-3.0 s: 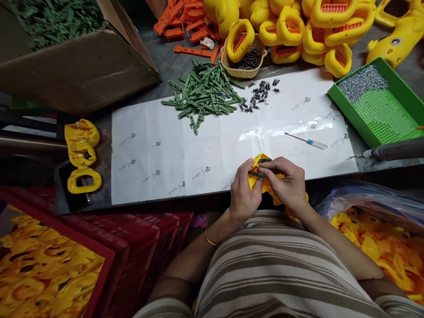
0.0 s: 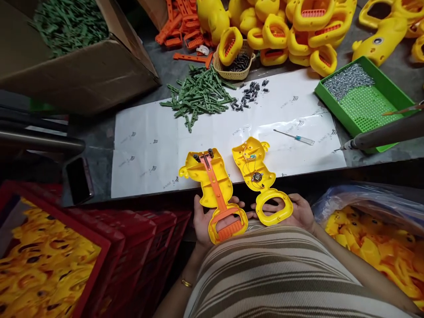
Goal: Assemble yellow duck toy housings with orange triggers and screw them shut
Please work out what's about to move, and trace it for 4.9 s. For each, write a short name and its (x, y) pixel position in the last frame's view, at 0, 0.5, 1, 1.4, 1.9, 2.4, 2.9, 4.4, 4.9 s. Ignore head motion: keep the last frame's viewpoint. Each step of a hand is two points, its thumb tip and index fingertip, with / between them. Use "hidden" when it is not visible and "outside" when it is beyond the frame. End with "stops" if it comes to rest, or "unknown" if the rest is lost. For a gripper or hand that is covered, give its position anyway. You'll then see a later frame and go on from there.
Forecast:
yellow duck housing half with orange trigger: (216, 187) (227, 175) (231, 176) (234, 177) (234, 178) (235, 179) (235, 179) (221, 164) (226, 145)
yellow duck housing half with speaker and wires: (258, 175) (254, 169) (257, 170) (258, 174) (256, 174) (255, 173) (257, 174) (271, 155) (283, 122)
left hand: (198, 196)/(228, 189) (206, 183)/(236, 176) unknown
right hand: (285, 193)/(265, 202) (277, 190)/(257, 195) (272, 166)/(267, 159) (255, 160)/(259, 163) (261, 174)/(263, 171) (254, 175)/(251, 170) (252, 174)/(256, 174) (289, 177)/(265, 178) (279, 177)/(272, 154)

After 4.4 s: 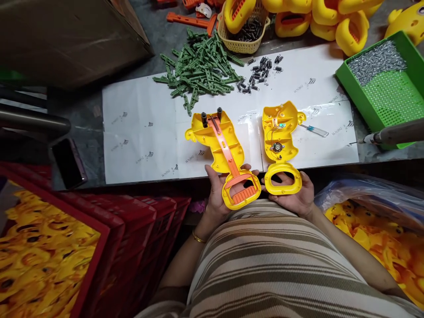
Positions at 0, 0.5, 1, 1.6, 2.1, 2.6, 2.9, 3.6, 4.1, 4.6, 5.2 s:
yellow duck housing half with orange trigger: (225, 153) (233, 132) (237, 134) (233, 139) (233, 140) (226, 141) (227, 142) (232, 142) (232, 135) (239, 134) (233, 139)
yellow duck housing half with speaker and wires: (280, 146) (302, 109) (239, 118) (235, 123) (235, 125) (229, 128) (230, 130) (236, 129) (236, 122) (243, 123) (237, 127)
left hand: (205, 164)/(242, 165) (218, 141)/(248, 137) (225, 136)/(254, 130) (221, 140)/(253, 128) (222, 140)/(256, 130) (234, 142)/(255, 135) (248, 149)/(257, 135) (249, 154)/(257, 134) (243, 147)/(253, 129) (251, 151)/(265, 141) (247, 157)/(263, 143)
right hand: (298, 170)/(271, 170) (293, 172)/(283, 146) (249, 166)/(267, 133) (246, 166)/(262, 133) (245, 167)/(261, 134) (240, 169)/(255, 139) (238, 170)/(256, 139) (262, 155)/(256, 164) (270, 161)/(265, 156) (257, 170)/(257, 164) (268, 166)/(270, 164)

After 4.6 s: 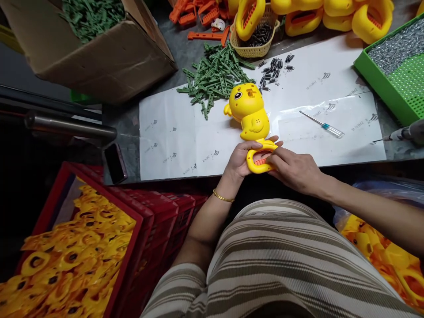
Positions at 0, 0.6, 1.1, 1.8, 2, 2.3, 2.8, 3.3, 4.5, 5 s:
yellow duck housing half with orange trigger: (250, 133) (245, 137) (259, 154) (271, 184) (271, 183) (272, 187) (269, 186) (266, 178) (269, 172) (271, 173)
yellow duck housing half with speaker and wires: (254, 122) (248, 125) (262, 143) (271, 174) (272, 173) (275, 178) (271, 178) (268, 170) (270, 164) (273, 166)
small screwdriver with clear blue handle: (323, 125) (323, 125) (323, 125) (323, 125) (323, 125) (323, 125) (323, 125) (323, 125) (300, 135) (295, 134)
left hand: (262, 148)/(276, 139) (258, 154)/(274, 140) (269, 172)/(269, 171) (277, 185)/(273, 167) (284, 186)/(281, 176) (289, 190)/(287, 177) (260, 171)/(254, 149) (258, 161)/(260, 140) (265, 145)/(263, 139) (272, 145)/(265, 140)
right hand: (269, 168)/(269, 161) (279, 162)/(281, 160) (279, 172)/(278, 179) (285, 202)/(280, 203) (285, 206)/(284, 207) (303, 164)/(294, 142) (267, 152)/(265, 149) (266, 151)/(270, 133) (307, 140)/(300, 136) (304, 137)/(304, 144)

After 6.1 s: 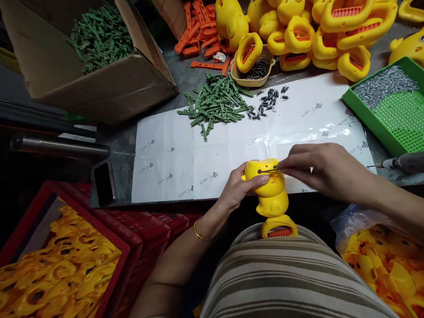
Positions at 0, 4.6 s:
yellow duck housing half with orange trigger: (270, 205) (260, 202)
yellow duck housing half with speaker and wires: (272, 197) (263, 193)
left hand: (271, 177)/(266, 166) (275, 223)/(268, 204)

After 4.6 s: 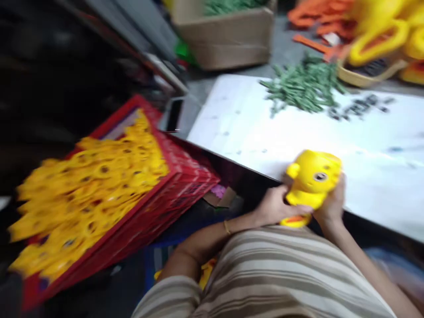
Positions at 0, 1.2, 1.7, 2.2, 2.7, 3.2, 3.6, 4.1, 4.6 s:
yellow duck housing half with orange trigger: (303, 193) (309, 203) (297, 202) (312, 215) (329, 214) (323, 207) (334, 215) (330, 217) (332, 226)
yellow duck housing half with speaker and wires: (311, 186) (320, 200) (304, 199) (318, 208) (339, 216) (331, 209) (344, 216) (340, 217) (338, 218)
left hand: (317, 215)/(308, 199) (326, 223)/(307, 196) (315, 217)/(302, 191) (330, 231)/(321, 207) (349, 236)/(331, 216) (342, 221)/(328, 207) (371, 207)/(353, 173) (360, 206)/(340, 165) (371, 219)/(364, 188)

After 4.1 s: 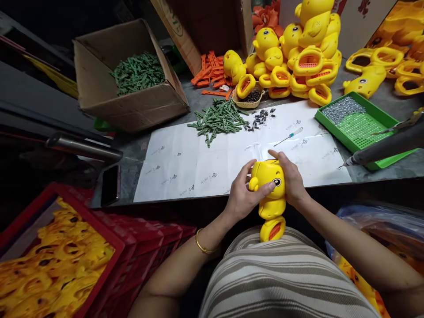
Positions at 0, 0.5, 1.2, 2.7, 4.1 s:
yellow duck housing half with orange trigger: (268, 203) (274, 209) (267, 196) (259, 198) (268, 198)
yellow duck housing half with speaker and wires: (273, 199) (275, 200) (269, 189) (260, 192) (270, 192)
small screwdriver with clear blue handle: (290, 136) (288, 137) (287, 138) (269, 165) (290, 164)
left hand: (274, 183)/(258, 161) (283, 188)/(278, 169) (266, 172)/(263, 161) (260, 177)/(258, 167) (263, 177)/(263, 161)

